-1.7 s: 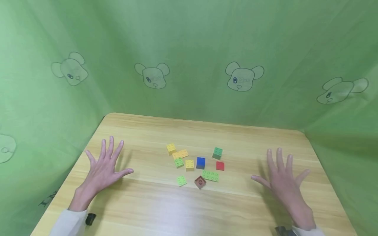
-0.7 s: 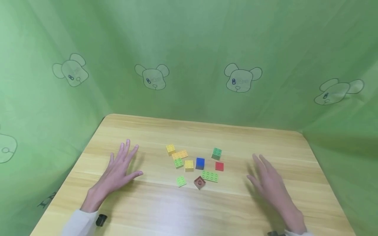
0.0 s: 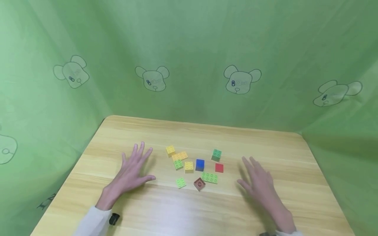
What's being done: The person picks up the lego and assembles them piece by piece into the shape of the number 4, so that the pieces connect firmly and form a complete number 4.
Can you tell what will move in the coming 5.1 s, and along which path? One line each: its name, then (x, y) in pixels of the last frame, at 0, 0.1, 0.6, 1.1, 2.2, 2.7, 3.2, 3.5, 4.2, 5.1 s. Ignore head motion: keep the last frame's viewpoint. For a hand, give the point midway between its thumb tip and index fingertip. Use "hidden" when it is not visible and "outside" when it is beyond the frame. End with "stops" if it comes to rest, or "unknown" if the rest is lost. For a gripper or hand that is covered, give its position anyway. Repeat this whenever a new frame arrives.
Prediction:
long orange lego plate: (180, 157) (180, 157) (180, 157) (180, 157) (180, 157) (181, 155) (179, 157) (175, 160) (172, 160) (172, 159)
long light green lego plate: (210, 178) (210, 178) (210, 178) (210, 178) (210, 178) (209, 178) (209, 178) (210, 178) (213, 176) (216, 170)
left hand: (163, 162) (165, 162) (173, 161) (179, 162) (184, 160) (185, 160) (183, 160) (180, 161) stops
right hand: (249, 167) (248, 168) (240, 171) (232, 175) (225, 177) (224, 179) (223, 181) (223, 180) (225, 176) (229, 172)

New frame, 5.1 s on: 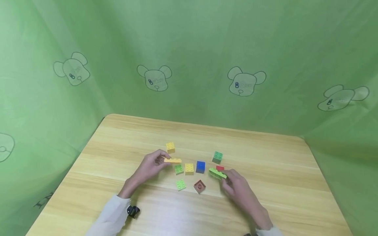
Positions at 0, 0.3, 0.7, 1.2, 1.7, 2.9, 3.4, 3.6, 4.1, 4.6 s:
long orange lego plate: (172, 161) (175, 164) (183, 165) (188, 167) (190, 168) (195, 171) (196, 170) (196, 170) (196, 169) (194, 172)
long light green lego plate: (217, 173) (217, 170) (213, 168) (205, 167) stops
left hand: (179, 161) (184, 164) (192, 166) (196, 167) (198, 169) (204, 169) (204, 169) (205, 169) (206, 169) (207, 172)
right hand: (230, 175) (230, 173) (226, 169) (217, 168) (215, 167) (210, 172) stops

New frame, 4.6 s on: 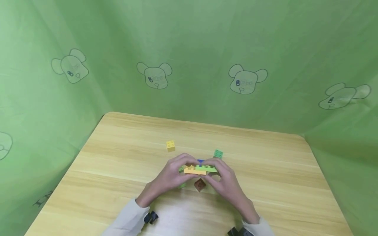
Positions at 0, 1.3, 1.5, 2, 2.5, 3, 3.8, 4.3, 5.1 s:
long orange lego plate: (194, 171) (187, 165) (186, 165) (187, 164) (186, 164) (186, 163) (187, 162) (189, 164) (192, 166)
long light green lego plate: (206, 168) (198, 159) (198, 159) (197, 160) (197, 159) (197, 159) (197, 159) (200, 161) (203, 162)
small red lego plate: hidden (219, 168) (219, 168) (219, 170) (220, 173) (220, 170) (216, 166) (211, 167) (208, 168)
left hand: (208, 170) (201, 164) (201, 163) (200, 163) (200, 163) (200, 162) (200, 162) (202, 163) (206, 165)
right hand: (210, 169) (229, 165) (228, 166) (227, 170) (227, 172) (227, 168) (224, 166) (219, 168) (217, 165)

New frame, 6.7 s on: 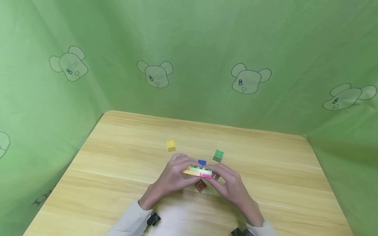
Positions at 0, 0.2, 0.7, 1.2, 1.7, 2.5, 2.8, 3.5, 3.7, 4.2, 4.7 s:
long orange lego plate: (192, 172) (192, 172) (196, 165) (197, 165) (198, 165) (199, 166) (200, 165) (198, 168) (197, 170) stops
long light green lego plate: (201, 170) (202, 170) (209, 164) (210, 164) (210, 164) (211, 165) (212, 165) (210, 166) (209, 167) stops
small red lego plate: (206, 176) (206, 176) (213, 170) (215, 170) (215, 170) (216, 171) (217, 171) (216, 172) (214, 173) stops
small light green lego plate: (182, 184) (182, 184) (182, 184) (182, 184) (182, 184) (179, 185) (181, 183) (186, 161) (189, 161) (192, 166) (192, 166)
left hand: (210, 172) (210, 172) (204, 163) (199, 163) (195, 183) (192, 187) (193, 184) (193, 158) (196, 157) (204, 169) (204, 169)
right hand: (214, 173) (214, 173) (221, 167) (222, 167) (222, 167) (223, 168) (224, 168) (223, 169) (222, 170) stops

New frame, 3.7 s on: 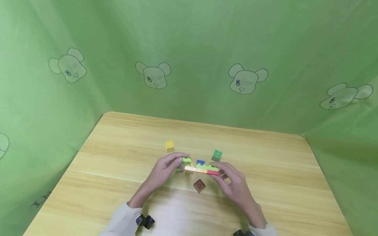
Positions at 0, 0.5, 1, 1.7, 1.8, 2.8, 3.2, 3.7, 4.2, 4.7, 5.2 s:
long orange lego plate: (196, 170) (195, 171) (194, 171) (191, 173) (189, 176) hidden hidden hidden hidden hidden hidden
long light green lego plate: (207, 167) (206, 167) (206, 169) (202, 171) (199, 173) (182, 190) (180, 190) (181, 187) stops
small red lego plate: (213, 172) (212, 173) (211, 174) (208, 176) (205, 179) hidden hidden hidden hidden hidden hidden
small light green lego plate: (187, 161) (190, 165) (189, 166) (186, 168) (183, 170) (166, 188) (166, 187) (166, 183) hidden hidden hidden
left hand: (194, 157) (203, 169) (202, 169) (201, 171) (199, 171) (181, 191) (180, 189) (182, 184) (193, 166) (197, 165) (197, 166)
right hand: (220, 169) (219, 170) (218, 171) (216, 172) (212, 175) (193, 195) (192, 194) (197, 189) (203, 185) (204, 182) (207, 171)

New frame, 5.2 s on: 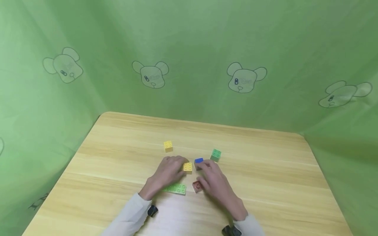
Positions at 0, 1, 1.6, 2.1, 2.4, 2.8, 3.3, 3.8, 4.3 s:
yellow square lego brick: (188, 168) (191, 169) (200, 176) (199, 175) (200, 176) (201, 179) (199, 178) (200, 179) (202, 187)
small brown lego plate: (197, 186) (207, 164) (207, 164) (203, 164) (204, 165) (204, 168) (202, 167) (205, 171) (204, 180)
left hand: (196, 166) (200, 164) (207, 166) (205, 164) (207, 165) (208, 168) (206, 167) (194, 166) (187, 168)
right hand: (205, 171) (213, 163) (213, 161) (205, 169) (206, 170) (208, 173) (205, 172) (210, 171) (208, 180)

